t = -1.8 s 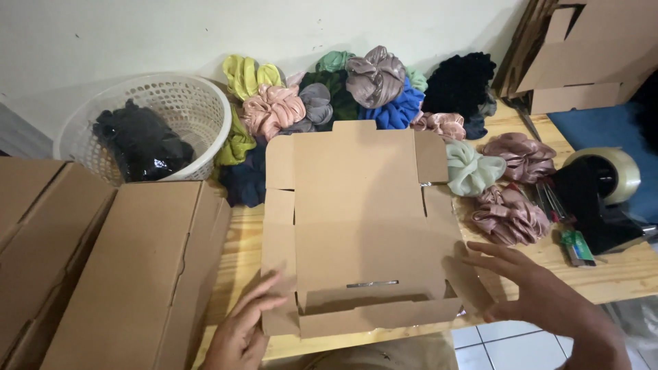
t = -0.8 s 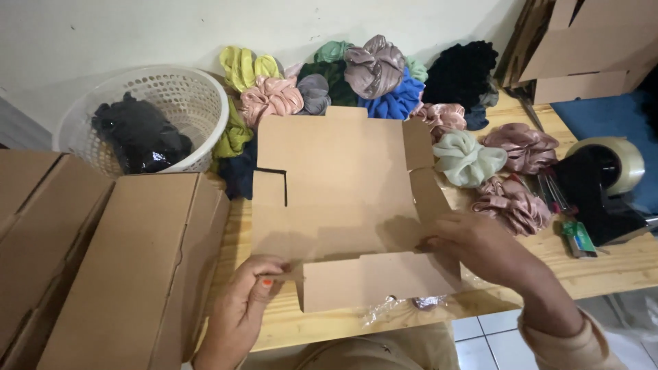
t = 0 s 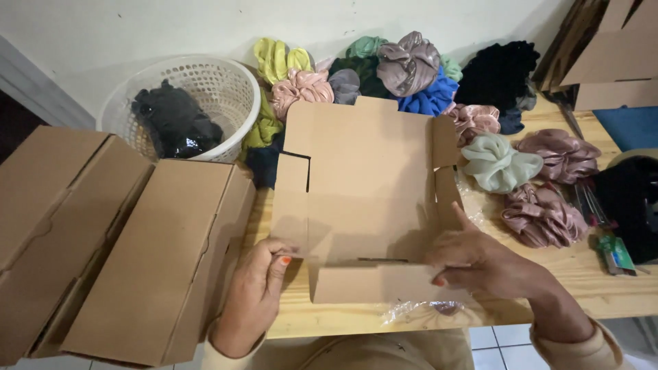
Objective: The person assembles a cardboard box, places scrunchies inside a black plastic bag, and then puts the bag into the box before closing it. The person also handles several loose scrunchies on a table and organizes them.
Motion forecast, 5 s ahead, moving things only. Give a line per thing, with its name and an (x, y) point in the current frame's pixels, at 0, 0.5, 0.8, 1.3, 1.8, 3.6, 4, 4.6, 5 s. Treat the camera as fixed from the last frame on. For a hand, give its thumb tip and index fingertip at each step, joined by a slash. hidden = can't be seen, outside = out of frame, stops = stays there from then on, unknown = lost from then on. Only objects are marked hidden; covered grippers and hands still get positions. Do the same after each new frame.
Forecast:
brown cardboard mailer box: (368, 208) (372, 211) (377, 213) (377, 212) (378, 204) (387, 179) (354, 200) (382, 197) (386, 196)
plastic bag of black scrunchies: (177, 121) (177, 121) (177, 121) (177, 121) (177, 121) (160, 114) (173, 4) (403, 220) (392, 234)
left hand: (283, 256)/(291, 250) (322, 264)/(318, 269) (321, 262)/(332, 252) (337, 308)/(329, 284) (328, 253)/(327, 244) (297, 241)/(304, 239) (339, 270)/(331, 256) (341, 274)/(323, 273) (339, 276)/(320, 274)
right hand: (433, 278)/(438, 281) (446, 266)/(421, 260) (425, 253)/(443, 259) (411, 274)/(427, 272) (418, 252)/(413, 238) (159, 120)/(189, 91) (209, 36)/(208, 10) (424, 228)/(394, 202) (402, 262)/(358, 203)

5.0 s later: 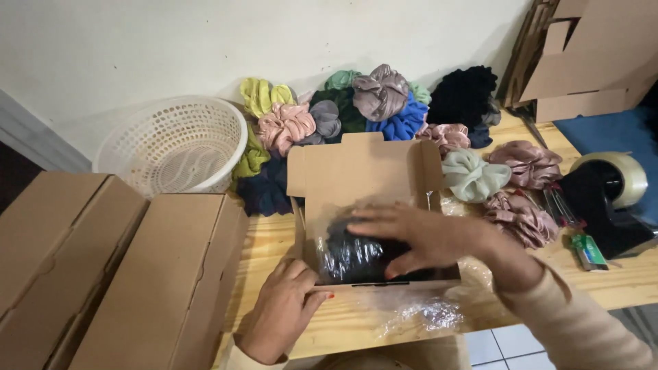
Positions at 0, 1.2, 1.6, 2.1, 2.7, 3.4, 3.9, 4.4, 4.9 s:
plastic bag of black scrunchies: (372, 247) (377, 246) (378, 248) (385, 248) (383, 247) (383, 246) (386, 249) stops
left hand: (330, 294)/(313, 293) (380, 289)/(359, 225) (381, 288)/(376, 222) (380, 285)/(377, 234) (380, 286)/(375, 234) (384, 287)/(373, 234) (383, 292)/(375, 239) (384, 296)/(374, 239) (384, 299)/(374, 239)
right hand: (387, 274)/(341, 221) (379, 304)/(352, 236) (380, 299)/(370, 229) (432, 219)/(437, 197) (438, 205)/(437, 201) (436, 211)/(438, 179) (442, 210)/(417, 193) (442, 216)/(419, 209) (450, 216)/(430, 211)

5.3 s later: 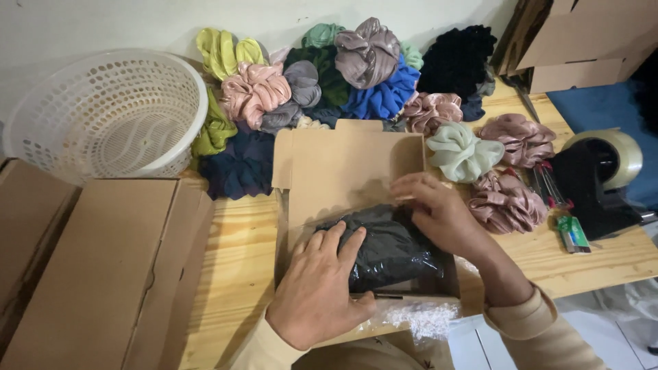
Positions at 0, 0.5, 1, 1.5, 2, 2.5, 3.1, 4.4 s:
brown cardboard mailer box: (358, 208) (360, 207) (345, 219) (341, 226) (348, 231) (344, 229) (342, 220) (352, 208)
plastic bag of black scrunchies: (382, 248) (369, 251) (348, 253) (346, 249) (345, 250) (344, 250) (343, 265) (359, 246)
left hand: (371, 296)/(361, 231) (370, 288)/(353, 218) (266, 225)/(258, 212) (261, 230)/(252, 209) (273, 226)/(268, 226) (264, 263)/(261, 230) (270, 249)/(284, 238) (340, 264)/(339, 233)
right hand: (421, 212)/(392, 196) (368, 265)/(360, 212) (359, 266)/(355, 214) (355, 263)/(353, 214) (354, 264)/(351, 213) (359, 264)/(349, 209) (367, 282)/(350, 228) (406, 221)/(399, 191)

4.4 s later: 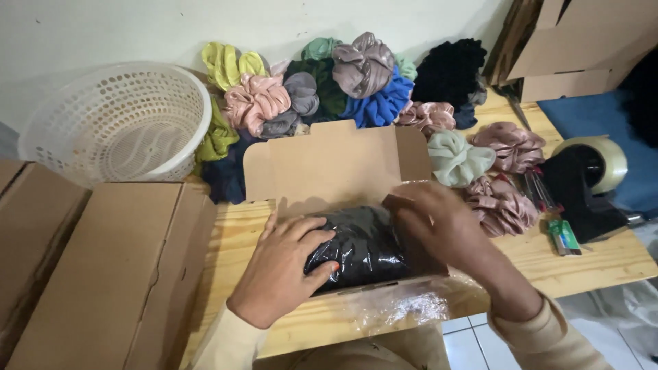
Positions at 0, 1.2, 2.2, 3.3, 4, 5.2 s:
brown cardboard mailer box: (347, 211) (344, 211) (347, 232) (361, 232) (353, 237) (371, 230)
plastic bag of black scrunchies: (355, 248) (355, 246) (357, 270) (309, 259) (309, 259) hidden
left hand: (336, 264)/(335, 234) (337, 260)/(332, 237) (327, 261)/(315, 260) (302, 274)/(289, 249) (303, 273)/(282, 267) (304, 268)/(286, 237)
right hand: (399, 223)/(392, 194) (421, 185)/(427, 125) (411, 262)/(420, 225) (311, 245)/(300, 230) (300, 189)/(284, 205) (375, 261)/(350, 235)

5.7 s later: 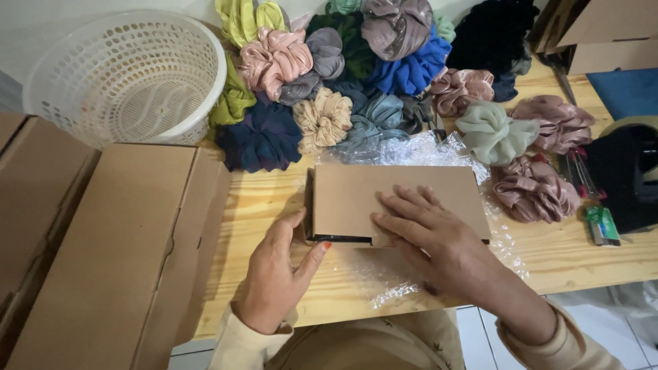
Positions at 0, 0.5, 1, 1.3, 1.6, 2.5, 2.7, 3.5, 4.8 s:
brown cardboard mailer box: (396, 208) (395, 205) (396, 209) (394, 205) (390, 203) (373, 195) (367, 196) (153, 217) (87, 218)
left hand: (323, 245)/(302, 211) (330, 241)/(303, 212) (336, 245)/(305, 199) (329, 235)/(308, 191) (322, 227)/(283, 187) (315, 225)/(282, 186) (312, 221)/(284, 186) outside unknown
right hand: (394, 241)/(375, 215) (397, 238)/(379, 217) (382, 271)/(374, 224) (392, 266)/(384, 207) (464, 206)/(478, 189) (429, 227)/(433, 173) (422, 216)/(450, 221) (245, 136)/(224, 77) (162, 229)/(189, 156)

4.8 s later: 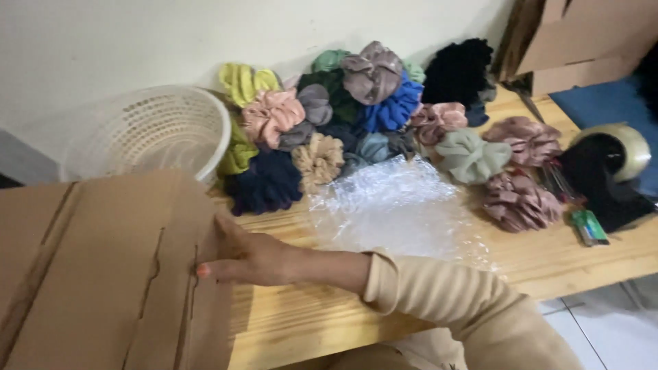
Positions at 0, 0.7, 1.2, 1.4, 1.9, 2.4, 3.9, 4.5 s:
dark green scrunchie bunch: (332, 96) (332, 96) (332, 96) (332, 96) (332, 96) (332, 96) (335, 181) (336, 186)
mauve-grey satin scrunchie: (371, 72) (371, 72) (371, 72) (371, 72) (371, 72) (372, 66) (321, 108) (321, 108)
small metal thread snips: hidden hidden (428, 166) (433, 173) (439, 113) (344, 99) (349, 137) (352, 131)
right hand: (188, 274)/(204, 208) (338, 181)/(333, 172) (422, 159)/(428, 163) (423, 165)/(424, 163) (435, 133)/(438, 114) (338, 113)/(348, 92) (334, 158)/(338, 147) (342, 147)/(345, 139)

